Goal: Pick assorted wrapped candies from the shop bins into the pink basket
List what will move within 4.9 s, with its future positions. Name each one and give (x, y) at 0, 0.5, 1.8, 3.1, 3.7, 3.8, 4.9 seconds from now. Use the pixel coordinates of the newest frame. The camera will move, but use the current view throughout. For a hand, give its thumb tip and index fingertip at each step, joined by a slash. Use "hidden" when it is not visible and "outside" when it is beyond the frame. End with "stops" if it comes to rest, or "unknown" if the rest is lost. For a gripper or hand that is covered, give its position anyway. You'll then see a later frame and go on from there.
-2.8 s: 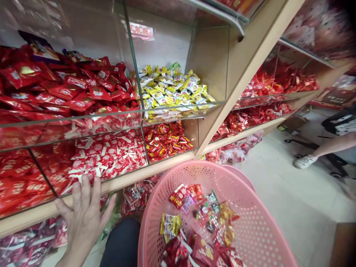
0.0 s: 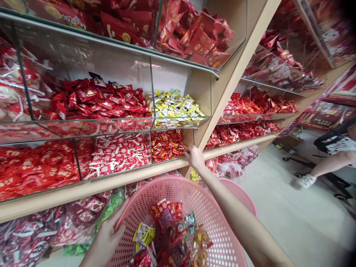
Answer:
pink perforated basket: (175, 225) (175, 229) (172, 244) (170, 239) (170, 225) (170, 224) (171, 234)
red and yellow wrapped candy: (185, 151) (190, 148) (151, 221) (147, 220) stops
right hand: (185, 152)/(183, 154) (191, 147)/(189, 148) (147, 215)/(146, 217) (174, 214)/(172, 218) (174, 178)/(176, 185) (175, 167)/(177, 174) (175, 146)/(176, 145)

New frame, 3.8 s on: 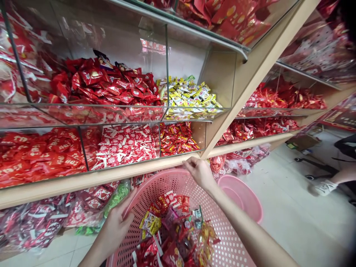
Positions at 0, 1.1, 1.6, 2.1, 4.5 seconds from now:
pink perforated basket: (178, 221) (179, 230) (180, 237) (179, 235) (178, 241)
red and yellow wrapped candy: hidden (184, 140) (189, 148) (153, 209) (152, 210)
left hand: (134, 209)/(138, 189) (132, 215)/(135, 192) (130, 218)/(132, 193) stops
right hand: (184, 162)/(186, 169) (184, 139)/(185, 138) (189, 152)/(190, 150) (155, 211)/(156, 221) (168, 204)/(159, 202)

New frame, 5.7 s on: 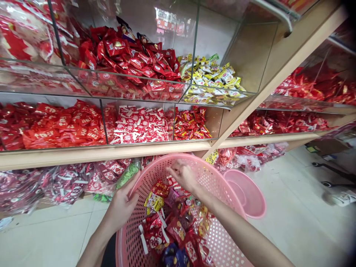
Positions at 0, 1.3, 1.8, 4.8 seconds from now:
pink perforated basket: (181, 212) (177, 205) (177, 210) (145, 203)
red and white wrapped candy: hidden (160, 141) (176, 173) (140, 191)
left hand: (138, 190)/(141, 172) (132, 192)/(136, 173) (132, 193)/(135, 173) (83, 212)/(80, 195)
right hand: (166, 169)/(170, 175) (162, 145)/(156, 142) (179, 174)/(177, 175) unknown

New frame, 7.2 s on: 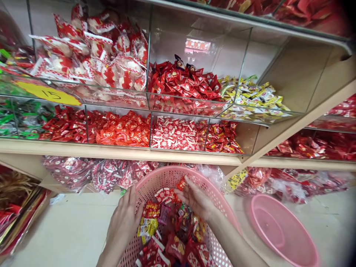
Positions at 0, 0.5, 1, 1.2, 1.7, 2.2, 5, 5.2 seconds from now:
pink perforated basket: (178, 220) (180, 220) (180, 217) (180, 219) (179, 206) (179, 211) (43, 207) (12, 214)
orange-red wrapped candy: (181, 185) (179, 185) (174, 190) (174, 190) (103, 185) stops
left hand: (141, 200)/(135, 185) (141, 201)/(135, 185) (140, 201)/(134, 185) (140, 202)/(134, 185) (138, 204)/(132, 188) (137, 207)/(132, 190) outside outside
right hand: (183, 177)/(186, 183) (180, 184)/(182, 188) (173, 191)/(175, 192) (172, 189)/(174, 186) (222, 198)/(225, 192) (221, 200)/(225, 194) unknown

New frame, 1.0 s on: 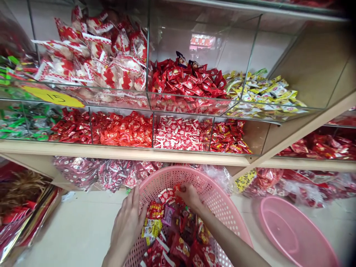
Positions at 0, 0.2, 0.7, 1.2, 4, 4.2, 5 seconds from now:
pink perforated basket: (184, 220) (184, 221) (183, 208) (183, 213) (52, 205) (25, 212) (1, 214)
orange-red wrapped candy: (179, 190) (179, 189) (109, 184) stops
left hand: (144, 202)/(137, 185) (144, 202)/(138, 186) (142, 205)/(136, 188) (140, 208)/(135, 190) outside/(3, 194) outside outside
right hand: (177, 192)/(179, 193) (176, 189)/(178, 187) (228, 201)/(232, 194) (228, 202)/(231, 196) unknown

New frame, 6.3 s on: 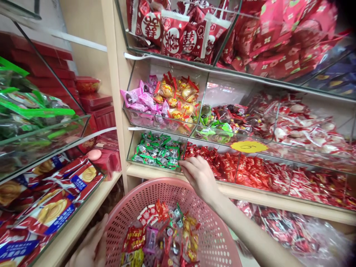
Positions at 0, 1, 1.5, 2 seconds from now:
pink perforated basket: (168, 234) (168, 242) stops
green-edged wrapped candy: (177, 163) (176, 189) (186, 205) (179, 203)
right hand: (183, 168)/(180, 165) (187, 189)/(182, 188) (195, 208)/(191, 209) (183, 204)/(181, 205)

